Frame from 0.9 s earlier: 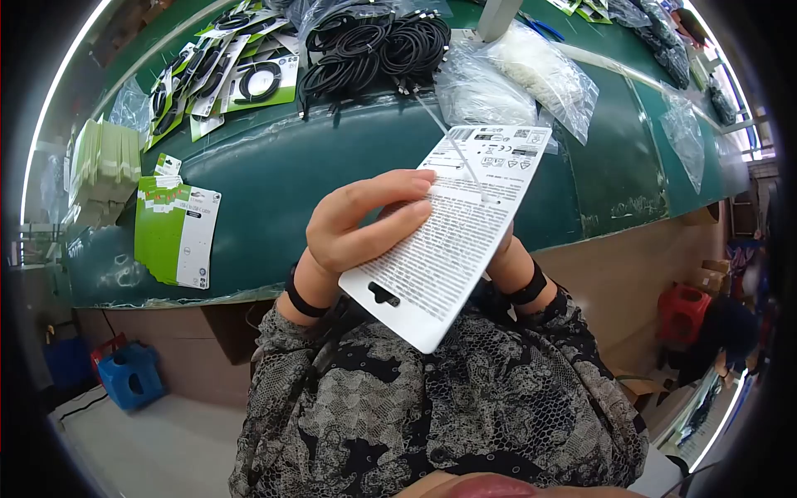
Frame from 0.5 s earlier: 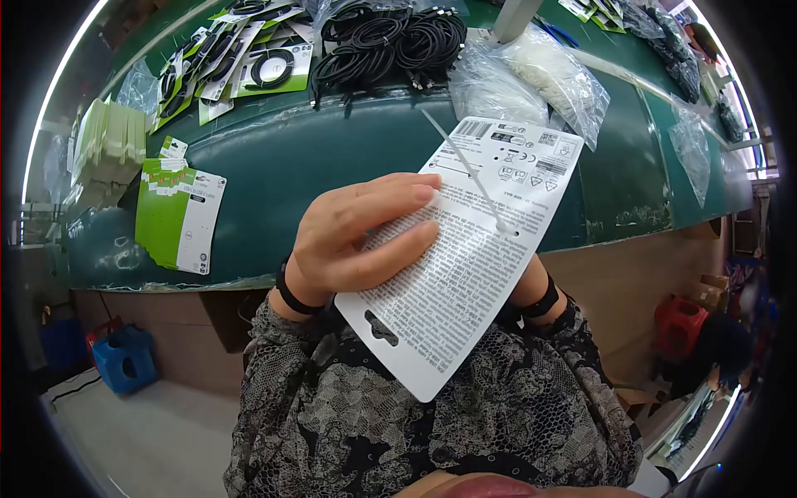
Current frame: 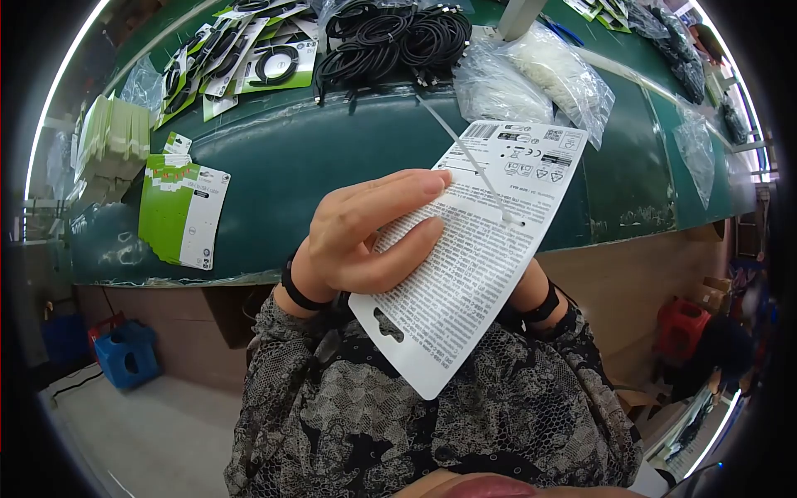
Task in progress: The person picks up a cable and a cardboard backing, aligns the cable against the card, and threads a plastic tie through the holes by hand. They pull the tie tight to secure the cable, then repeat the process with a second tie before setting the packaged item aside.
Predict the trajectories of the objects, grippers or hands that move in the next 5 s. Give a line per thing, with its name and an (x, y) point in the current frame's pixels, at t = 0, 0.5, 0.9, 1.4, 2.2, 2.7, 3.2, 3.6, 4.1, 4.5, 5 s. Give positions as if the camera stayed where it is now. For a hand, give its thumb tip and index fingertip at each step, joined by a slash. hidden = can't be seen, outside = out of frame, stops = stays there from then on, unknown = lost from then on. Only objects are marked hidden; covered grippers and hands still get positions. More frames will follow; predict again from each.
green and white backing card with coiled black cable: (467, 249) (423, 198) (380, 125) (389, 122) (388, 118) stops
white plastic zip tie: hidden (529, 192) (433, 145) (405, 140) (417, 163) (415, 160) (412, 162) (409, 160) (405, 158) (410, 160) (411, 163)
left hand: (435, 231)/(436, 221) (426, 204)/(411, 183) (381, 158)/(341, 129) (392, 149)/(360, 121) (378, 139)/(359, 113) (379, 139)/(352, 112) (380, 139)/(356, 113) (376, 138)/(356, 114) (373, 137)/(356, 114) (374, 137)/(356, 113) (379, 139)/(354, 111)
right hand: (453, 250)/(451, 232) (495, 201)/(499, 188) (449, 161)/(454, 152) (419, 145)/(423, 139) (436, 153)/(438, 148) (434, 146)/(434, 140) (431, 140)/(432, 133) (430, 139)/(434, 133) (419, 160)/(422, 155) (424, 154)/(426, 148) (434, 153)/(433, 149)

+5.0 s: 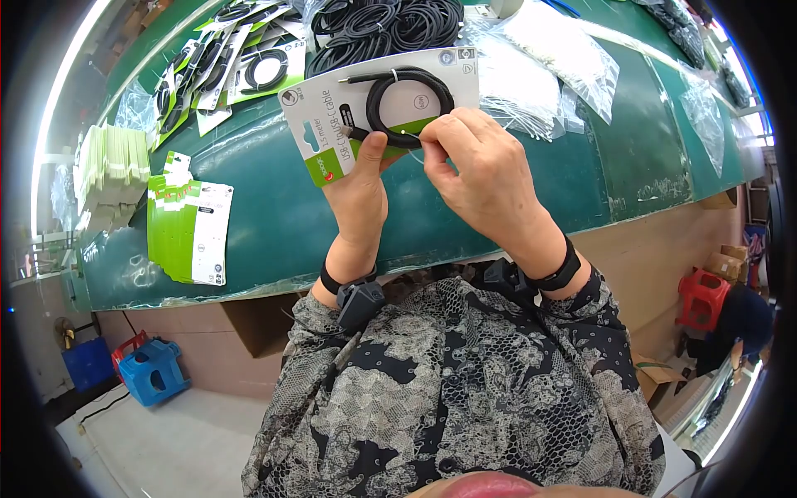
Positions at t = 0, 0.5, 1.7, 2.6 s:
green and white backing card with coiled black cable: (381, 111) (383, 113) (445, 130) (431, 122)
white plastic zip tie: (416, 157) (415, 158) (435, 177) (441, 155)
left hand: (379, 134)/(350, 108) (385, 136)/(351, 109) (392, 146)/(398, 120) (444, 167)/(432, 137)
right hand: (439, 143)/(438, 139) (433, 142)/(435, 139) (461, 153)/(464, 104) (468, 147)/(468, 120)

